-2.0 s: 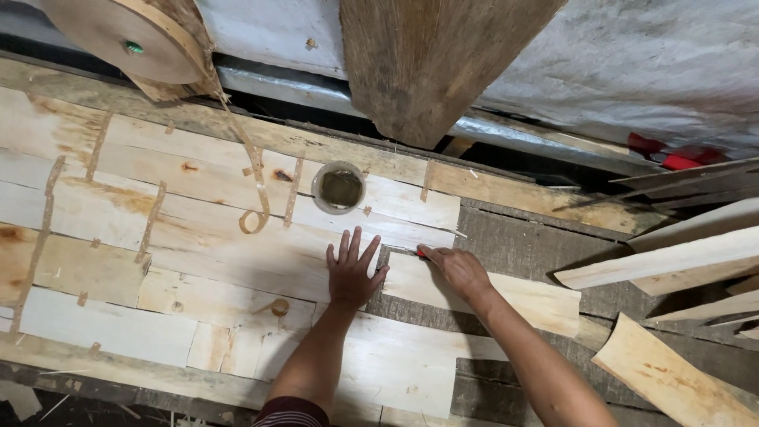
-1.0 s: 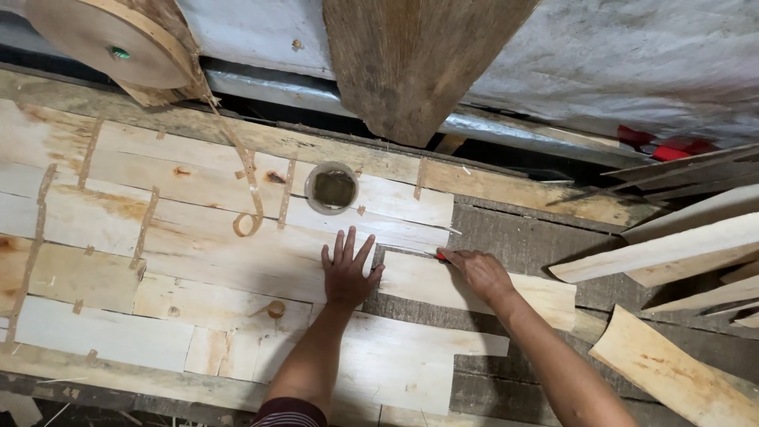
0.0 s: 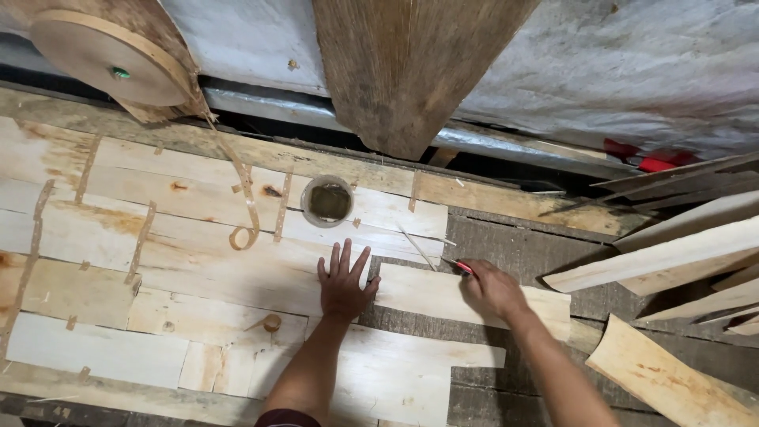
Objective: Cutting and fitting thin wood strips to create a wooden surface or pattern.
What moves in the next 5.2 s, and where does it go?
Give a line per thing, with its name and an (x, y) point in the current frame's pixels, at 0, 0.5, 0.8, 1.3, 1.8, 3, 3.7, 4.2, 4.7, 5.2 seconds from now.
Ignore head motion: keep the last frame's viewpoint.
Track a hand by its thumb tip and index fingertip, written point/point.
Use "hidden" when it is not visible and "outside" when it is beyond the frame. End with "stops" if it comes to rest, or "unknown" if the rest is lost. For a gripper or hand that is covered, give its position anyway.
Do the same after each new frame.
red utility knife: (464, 267) (439, 260) (465, 226) (442, 252) (439, 288) (444, 286) (448, 263) (445, 259) (440, 261) (438, 263)
thin wood sliver: (417, 249) (417, 245) (462, 202) (475, 174) hidden hidden hidden hidden hidden hidden
right hand: (465, 277)/(458, 265) (438, 267)/(442, 260) (447, 232)/(444, 235) (424, 265)/(432, 253) (433, 319)/(446, 268) (438, 308)/(453, 274) (445, 270)/(452, 271) (440, 269)/(448, 267) (439, 267)/(445, 270) (446, 267)/(446, 267)

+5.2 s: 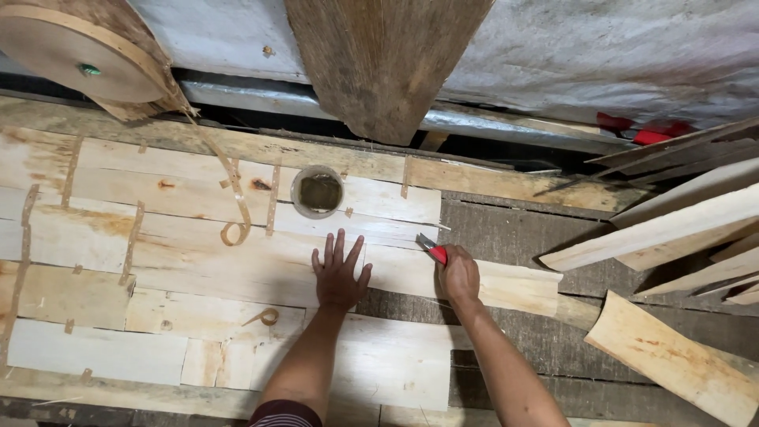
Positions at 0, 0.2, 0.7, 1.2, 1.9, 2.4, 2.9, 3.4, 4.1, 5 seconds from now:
red utility knife: (435, 251) (435, 255) (435, 283) (429, 291) (434, 287) (438, 292) (437, 291) (452, 299) (455, 287) (438, 274)
right hand: (443, 255)/(443, 255) (438, 257)/(443, 255) (440, 290)/(436, 276) (427, 298)/(433, 273) (437, 292)/(433, 274) (441, 295)/(437, 275) (439, 295)/(437, 273) (455, 301)/(457, 277) (446, 291)/(451, 281) (436, 285)/(448, 261)

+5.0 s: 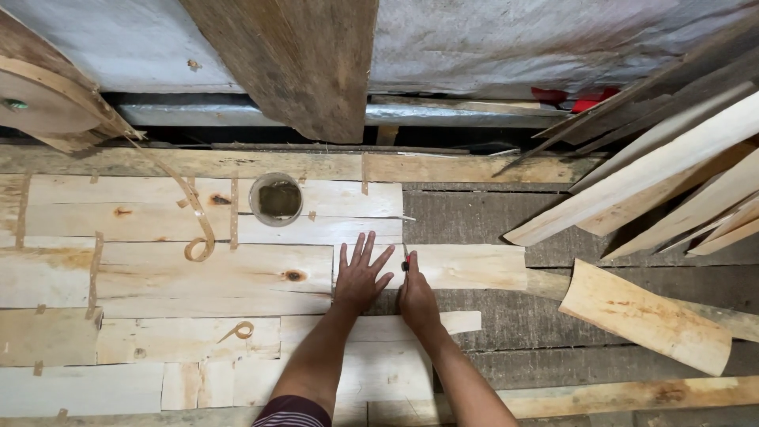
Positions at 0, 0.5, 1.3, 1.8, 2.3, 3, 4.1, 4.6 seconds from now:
red utility knife: (407, 266) (405, 267) (401, 272) (402, 276) (402, 296) (410, 285) (404, 266) (403, 286)
right hand: (406, 277)/(415, 252) (406, 281)/(414, 254) (401, 284)/(409, 258) (401, 286)/(408, 260) (401, 307)/(409, 279) (410, 299)/(421, 270) (402, 279)/(416, 250) (404, 299)/(414, 268)

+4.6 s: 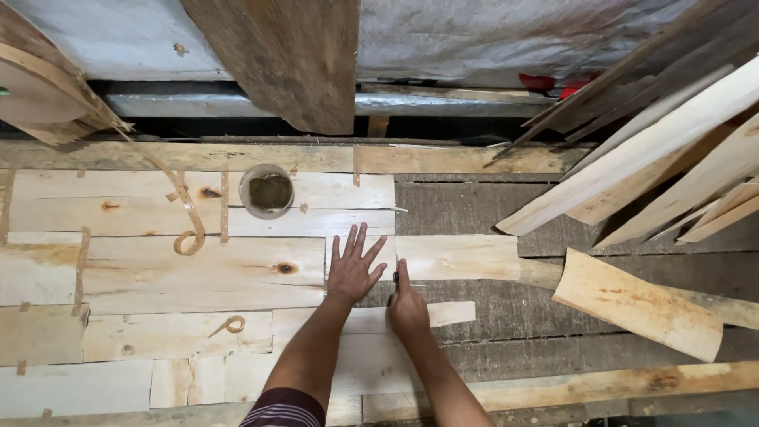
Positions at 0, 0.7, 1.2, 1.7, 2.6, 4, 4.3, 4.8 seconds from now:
red utility knife: (396, 276) (403, 266) (398, 255) (398, 277) (400, 262) (396, 278) (396, 284) (407, 305)
right hand: (396, 290)/(406, 258) (405, 281)/(414, 250) (399, 267)/(407, 240) (397, 290)/(407, 260) (400, 278)/(410, 247) (396, 292)/(404, 262) (396, 297)/(403, 267) (407, 321)/(416, 293)

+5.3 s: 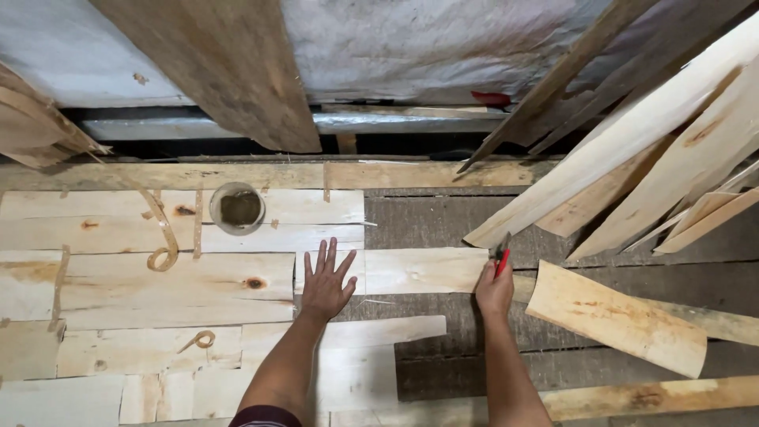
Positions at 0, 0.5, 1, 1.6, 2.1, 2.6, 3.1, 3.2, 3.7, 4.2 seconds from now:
red utility knife: (503, 259) (513, 256) (500, 254) (520, 263) (386, 269) (358, 260) (362, 258) (361, 259) (359, 259) (363, 250)
long pale veneer strip: (427, 270) (430, 270) (429, 270) (446, 279) (447, 286) stops
right hand: (490, 261)/(494, 262) (502, 253)/(504, 252) (487, 259)/(488, 257) (512, 268)/(518, 262) (375, 276)/(372, 268) (350, 264)/(351, 251) (354, 266)/(354, 253) (353, 267)/(354, 254) (350, 266)/(351, 254) (355, 260)/(352, 251)

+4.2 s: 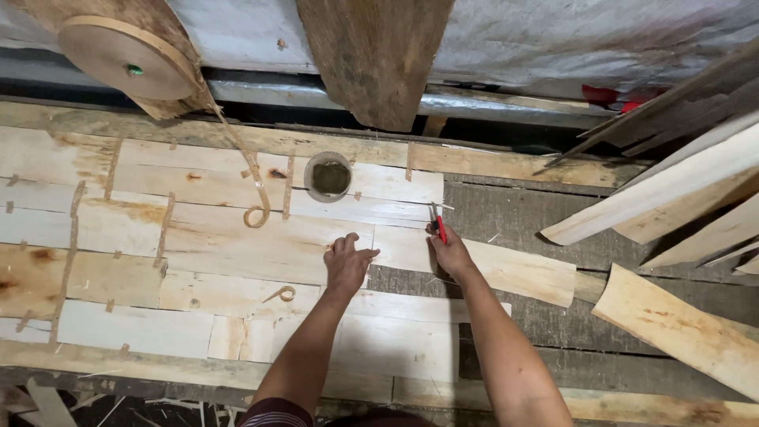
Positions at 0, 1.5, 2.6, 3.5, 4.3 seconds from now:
red utility knife: (440, 227) (392, 264) (390, 261) (399, 263) (412, 264)
right hand: (432, 235)/(428, 227) (404, 272)/(394, 256) (395, 270)/(396, 260) (409, 266)/(404, 257) (421, 272)/(415, 258)

